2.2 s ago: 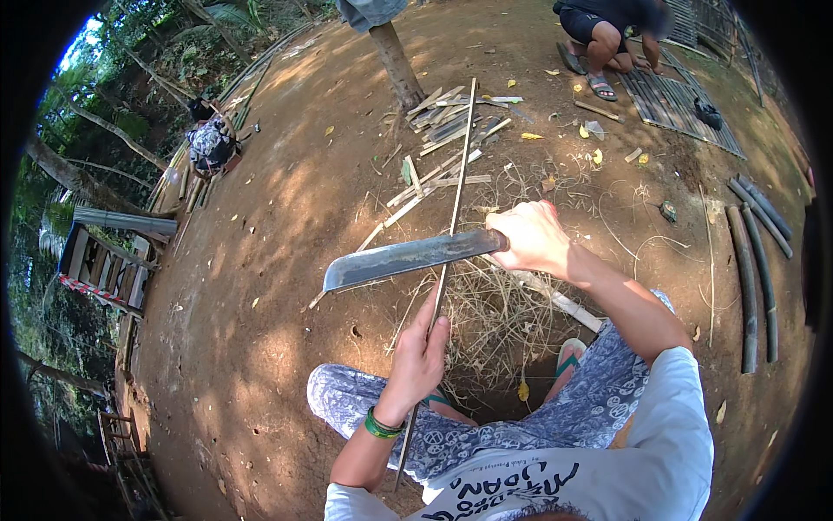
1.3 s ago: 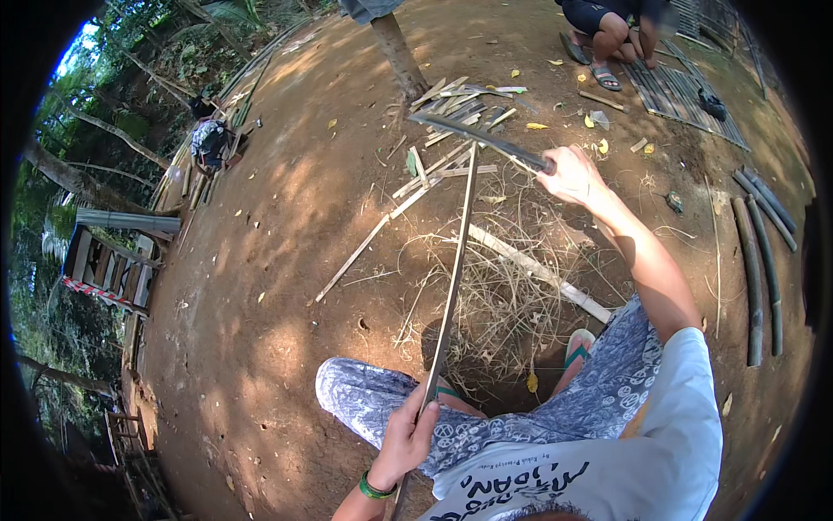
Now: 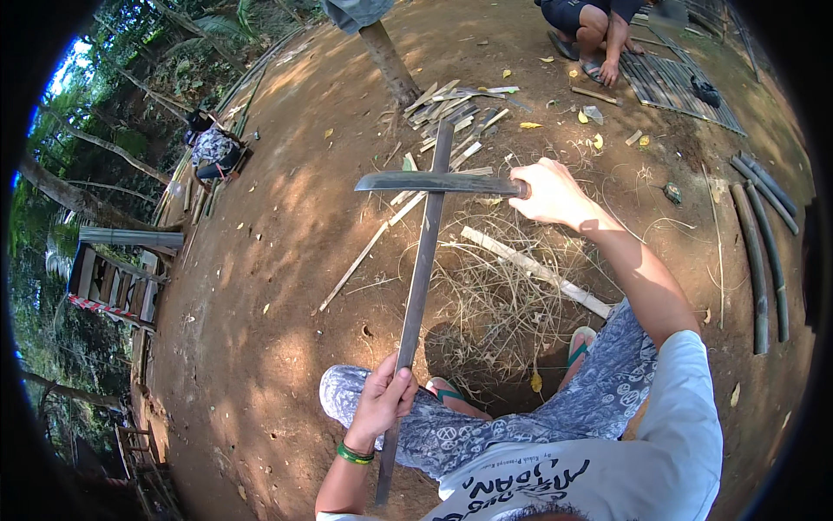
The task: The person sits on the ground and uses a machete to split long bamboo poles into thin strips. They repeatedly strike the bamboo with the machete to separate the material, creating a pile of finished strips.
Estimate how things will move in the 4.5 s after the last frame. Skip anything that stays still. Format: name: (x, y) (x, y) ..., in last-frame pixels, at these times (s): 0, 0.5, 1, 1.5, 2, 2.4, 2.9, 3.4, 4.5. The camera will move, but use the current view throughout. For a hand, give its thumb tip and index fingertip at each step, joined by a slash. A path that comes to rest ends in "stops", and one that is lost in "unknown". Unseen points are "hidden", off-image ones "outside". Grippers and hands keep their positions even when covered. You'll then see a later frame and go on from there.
machete with reddish handle: (453, 182) (467, 162) (519, 100) (448, 179) (494, 160) (492, 141) (419, 226) (429, 241) (509, 123)
long narrow bamboo strip: (418, 300) (416, 313) (298, 234) (291, 236) (431, 264) (451, 254) (450, 251) (446, 263) (458, 323)
left hand: (406, 370)/(416, 352) (400, 380)/(417, 362) (307, 270)/(312, 236) (340, 231)/(335, 221) (434, 289)/(443, 272) (439, 339)/(423, 305) (460, 300)/(450, 265) (455, 326)/(440, 285) (434, 435)/(428, 400)
right hand: (519, 193)/(530, 188) (521, 194)/(532, 192) (522, 154)/(534, 163) (474, 238)/(477, 245) (474, 203)/(486, 204) (477, 200)/(485, 196) (474, 246)/(487, 238) (488, 242)/(497, 236) (550, 156)/(559, 158)

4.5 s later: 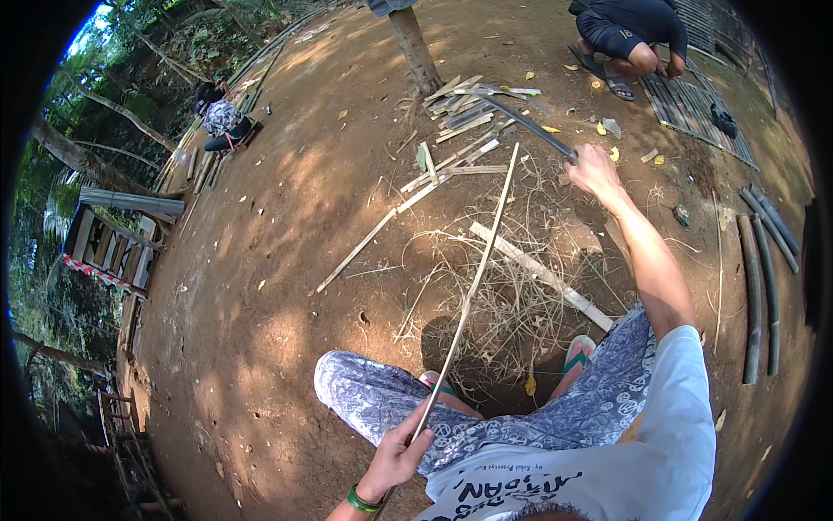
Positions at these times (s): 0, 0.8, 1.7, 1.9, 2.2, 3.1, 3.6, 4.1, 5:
machete with reddish handle: (531, 125) (490, 140) (453, 235) (440, 297) (449, 294) (444, 281) (460, 232) (610, 112) (443, 257)
long narrow bamboo strip: (465, 319) (455, 282) (448, 290) (436, 275) (435, 278) (427, 266) (439, 288) (411, 322) (443, 284)
left hand: (431, 431)/(427, 394) (449, 357)/(449, 365) (450, 347)/(448, 355) (445, 348)/(441, 357) (443, 353)/(444, 357) (425, 362)/(430, 372) (433, 394)/(434, 398) (410, 438)/(418, 432) (444, 357)/(444, 327)
right hand: (569, 163)/(576, 166) (534, 193)/(543, 191) (503, 252)/(507, 243) (498, 276)/(500, 270) (499, 272)/(501, 264) (503, 272)/(505, 258) (518, 231)/(522, 221) (632, 158)/(636, 160) (501, 260)/(505, 247)

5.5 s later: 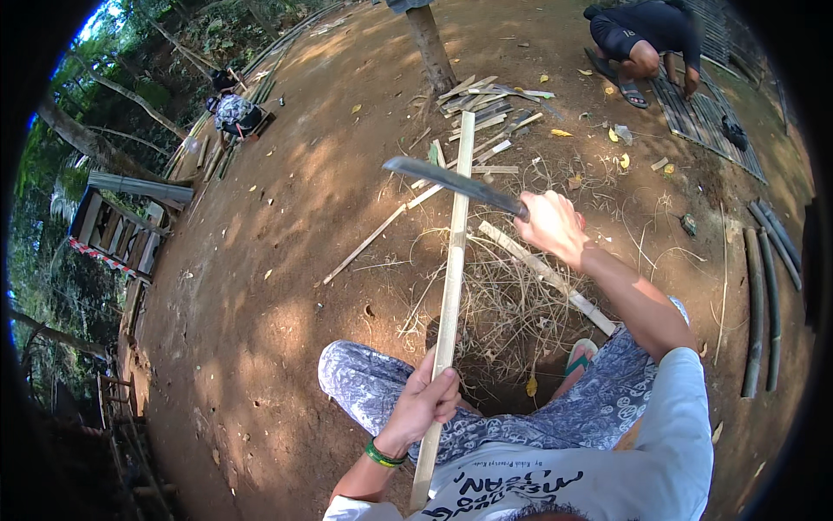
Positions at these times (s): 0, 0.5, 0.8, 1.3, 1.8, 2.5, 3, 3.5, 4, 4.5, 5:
machete with reddish handle: (469, 188) (468, 220) (473, 213) (544, 125) (539, 120) (442, 245) (444, 269) (505, 149) (475, 172) (474, 170) (462, 218)
long narrow bamboo strip: (452, 300) (451, 295) (453, 300) (482, 310) (485, 293) (455, 278) (447, 294) (463, 321) (443, 304) (454, 304) (453, 314)
left hand: (455, 372)/(459, 342) (446, 383)/(449, 355) (441, 395)/(446, 368) (439, 429)/(447, 402) (455, 401)/(440, 386) (456, 306)/(456, 316) (449, 332)/(449, 344) (447, 386)/(445, 395) (428, 355)/(438, 369) (428, 349)/(451, 375) (428, 364)/(450, 392)
right hand: (525, 217)/(532, 219) (526, 229)/(533, 226) (528, 228)/(533, 224) (581, 167)/(587, 173) (523, 186)/(533, 188) (506, 248)/(513, 243) (505, 259)/(512, 253) (555, 184)/(562, 182) (524, 213)/(537, 214) (526, 209)/(533, 209) (518, 235)/(524, 233)

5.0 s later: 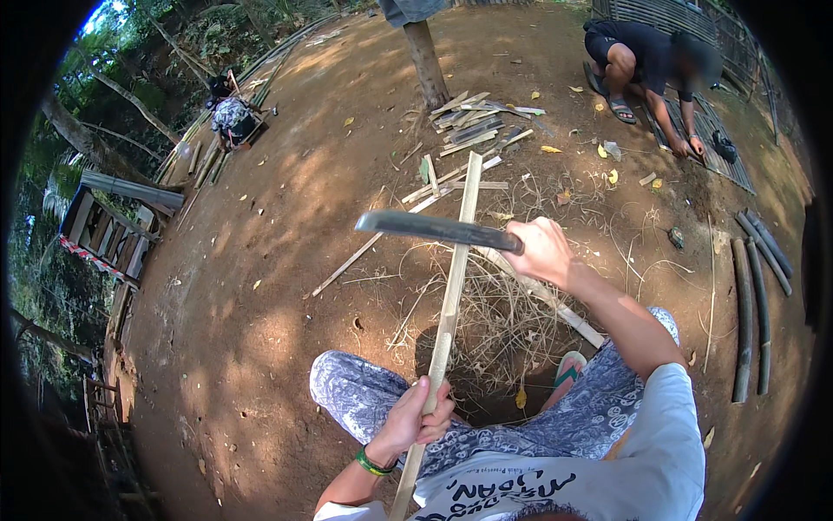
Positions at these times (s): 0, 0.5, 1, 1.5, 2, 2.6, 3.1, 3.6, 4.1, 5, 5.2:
machete with reddish handle: (456, 232) (547, 150) (442, 253) (465, 223) (473, 196) (459, 221) (490, 165) (446, 281) (519, 153) (470, 155) (474, 150)
long narrow bamboo strip: (446, 326) (416, 336) (435, 305) (439, 319) (433, 325) (442, 329) (432, 336) (442, 321) (432, 342) (469, 275) (470, 278)
left hand: (422, 375)/(444, 402) (398, 371)/(427, 390) (415, 329)/(442, 313) (415, 362)/(444, 348) (412, 369)/(440, 370) (423, 376)/(442, 384) (415, 375)/(429, 394) (422, 362)/(436, 388) (409, 389)/(422, 414) (462, 271)/(480, 285) (452, 281)/(472, 301)
right hand: (510, 249)/(516, 248) (548, 194)/(560, 202) (503, 262)/(509, 256) (520, 233)/(527, 229) (528, 226)/(537, 225) (517, 240)/(524, 235) (534, 212)/(546, 214) (506, 275)/(510, 263) (556, 198)/(565, 199) (494, 229)/(492, 228) (515, 209)/(520, 207)

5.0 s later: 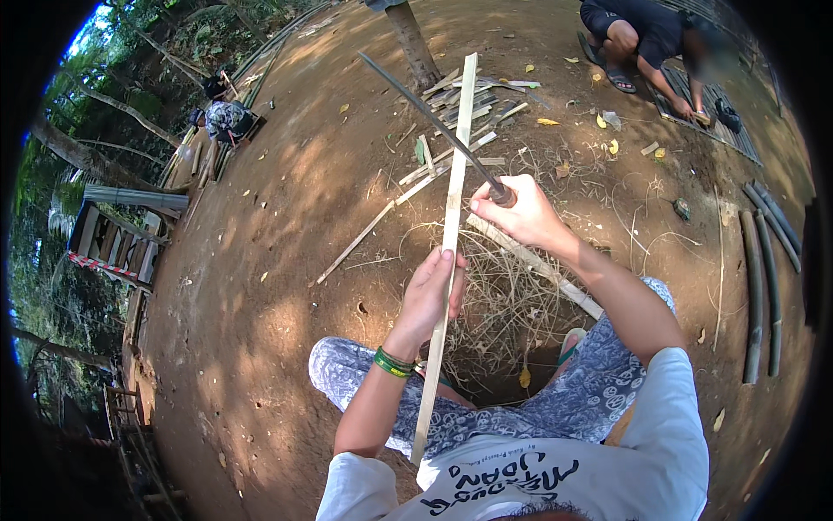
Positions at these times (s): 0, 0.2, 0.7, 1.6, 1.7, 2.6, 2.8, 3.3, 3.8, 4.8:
machete with reddish handle: (445, 133) (449, 127) (461, 117) (506, 156) (558, 137) (700, 219) (651, 261) (602, 288) (636, 228) (460, 204)
long narrow bamboo strip: (448, 254) (449, 257) (321, 221) (454, 153) (518, 135) (650, 207) stops
wide pale bamboo slat: (538, 263) (538, 263) (538, 263) (538, 263) (538, 263) (538, 263) (538, 263) (538, 263) (621, 248) (527, 187)
left hand: (445, 251)/(465, 263) (435, 262)/(456, 280) (298, 186)/(311, 170) (377, 171)/(387, 178) (418, 203)/(413, 208) (488, 338)/(473, 325) (489, 342)/(474, 327) (491, 346)/(479, 332) (495, 342)/(482, 328) (527, 166)/(501, 132)
right hand: (474, 206)/(475, 205) (496, 184)/(503, 182) (501, 181)/(504, 185) (553, 220)/(559, 214) (595, 201)/(602, 197) (683, 255)/(688, 257) (655, 295)/(658, 294) (608, 349)/(612, 344) (664, 265)/(666, 254) (522, 157)/(501, 144)

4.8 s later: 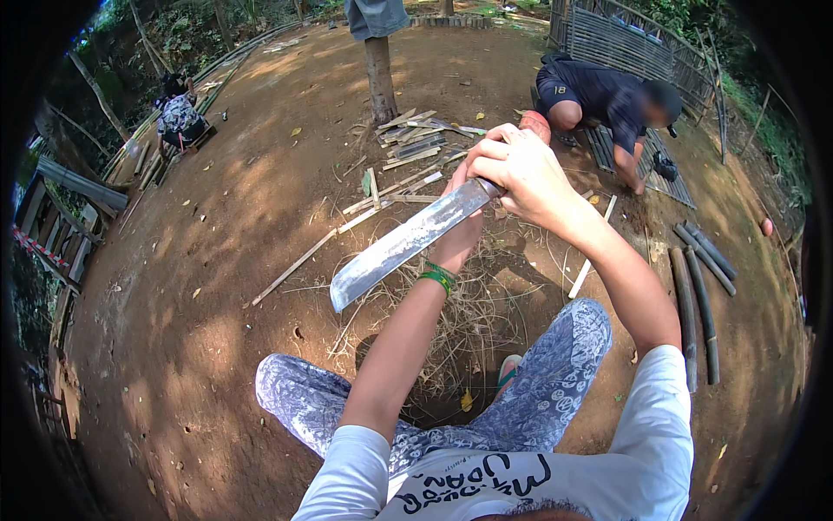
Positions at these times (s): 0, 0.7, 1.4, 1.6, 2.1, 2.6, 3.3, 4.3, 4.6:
machete with reddish handle: (432, 224) (487, 64) (430, 215) (440, 259) (427, 289) (409, 310) stops
wide pale bamboo slat: (476, 221) (390, 219) (301, 228) (325, 260) (397, 300) (389, 301) (415, 307) stops
left hand: (486, 199)/(466, 166) (386, 184)/(379, 169) (198, 213)/(210, 191) (290, 256)/(274, 236) (401, 312)/(381, 308) (401, 316)/(390, 312) (411, 319)/(403, 315) (412, 310)/(400, 301) (415, 312)/(405, 306)
right hand: (492, 187)/(477, 174) (499, 149)/(506, 142) (448, 286)/(454, 276) (448, 331)/(447, 339) (460, 394)/(454, 392) (457, 404)/(452, 402) (455, 407)/(464, 388) (466, 386)/(463, 379) (461, 391)/(470, 371)

